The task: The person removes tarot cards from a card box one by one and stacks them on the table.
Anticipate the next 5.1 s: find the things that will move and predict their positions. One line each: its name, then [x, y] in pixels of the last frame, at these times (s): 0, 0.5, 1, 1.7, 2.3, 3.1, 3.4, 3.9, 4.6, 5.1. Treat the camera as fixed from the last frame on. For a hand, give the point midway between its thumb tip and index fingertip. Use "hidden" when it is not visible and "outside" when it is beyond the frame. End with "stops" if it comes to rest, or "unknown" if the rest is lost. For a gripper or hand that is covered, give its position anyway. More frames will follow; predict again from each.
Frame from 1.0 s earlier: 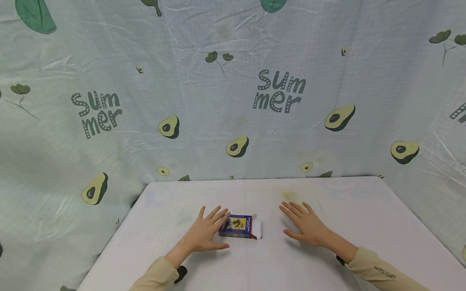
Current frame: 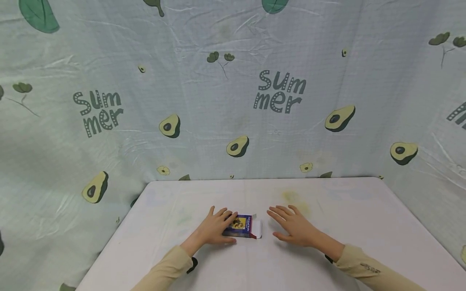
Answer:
right hand: [267, 222] [265, 222] [262, 222] [261, 220] [257, 225] [255, 229] [255, 230] [257, 230] stops

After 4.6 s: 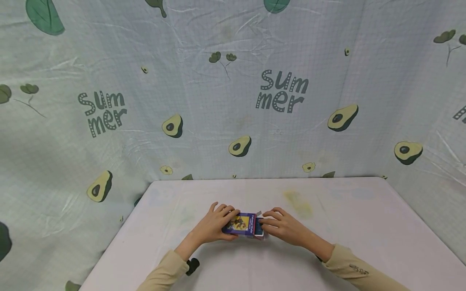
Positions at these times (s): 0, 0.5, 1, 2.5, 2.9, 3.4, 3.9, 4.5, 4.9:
blue-backed tarot card: [259, 226] [260, 225] [260, 224] [265, 218] [274, 211] [283, 204] [283, 205] [282, 210] [279, 214]
right hand: [260, 229] [262, 228] [263, 225] [275, 221] [279, 218] [282, 213] [281, 212] [278, 215] [277, 220]

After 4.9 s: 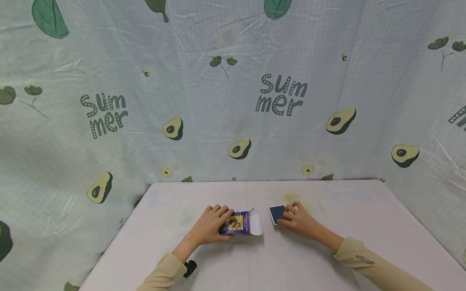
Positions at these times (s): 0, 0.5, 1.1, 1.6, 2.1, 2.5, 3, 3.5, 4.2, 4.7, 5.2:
right hand: [277, 222] [275, 227] [275, 230] [276, 232] [275, 234] [276, 233] [276, 227] [271, 225] [259, 225] [254, 226] [254, 229]

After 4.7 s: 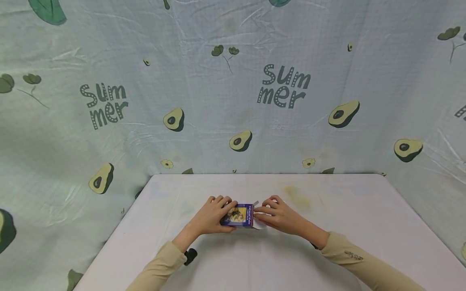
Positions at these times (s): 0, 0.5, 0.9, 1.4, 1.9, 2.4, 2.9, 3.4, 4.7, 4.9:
blue-backed tarot card: hidden hidden [256, 218] [258, 219] [259, 220] [261, 221] [261, 222] [261, 222] [266, 220] [267, 219]
right hand: [254, 219] [254, 221] [255, 221] [257, 222] [260, 224] [262, 228] [258, 230] [258, 230] [269, 226] [271, 226]

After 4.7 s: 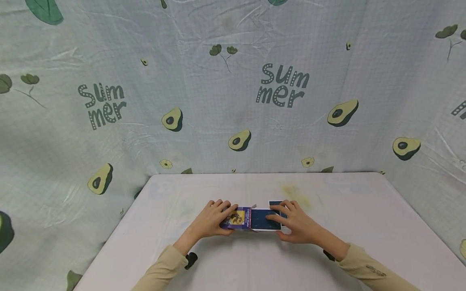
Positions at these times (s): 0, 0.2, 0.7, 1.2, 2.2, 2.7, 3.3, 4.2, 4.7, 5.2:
blue-backed tarot card: [266, 219] [266, 219] [271, 215] [275, 208] [282, 211] [281, 211] stops
right hand: [268, 225] [271, 226] [277, 223] [279, 217] [281, 217] [279, 219] [272, 218] stops

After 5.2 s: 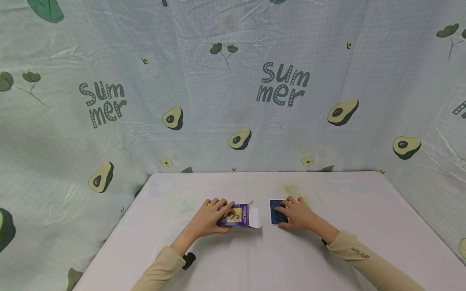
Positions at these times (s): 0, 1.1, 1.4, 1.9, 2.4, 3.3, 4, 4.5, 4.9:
right hand: [274, 218] [264, 218] [260, 222] [255, 226] [256, 228] [257, 229] [258, 228] [261, 234] [257, 231]

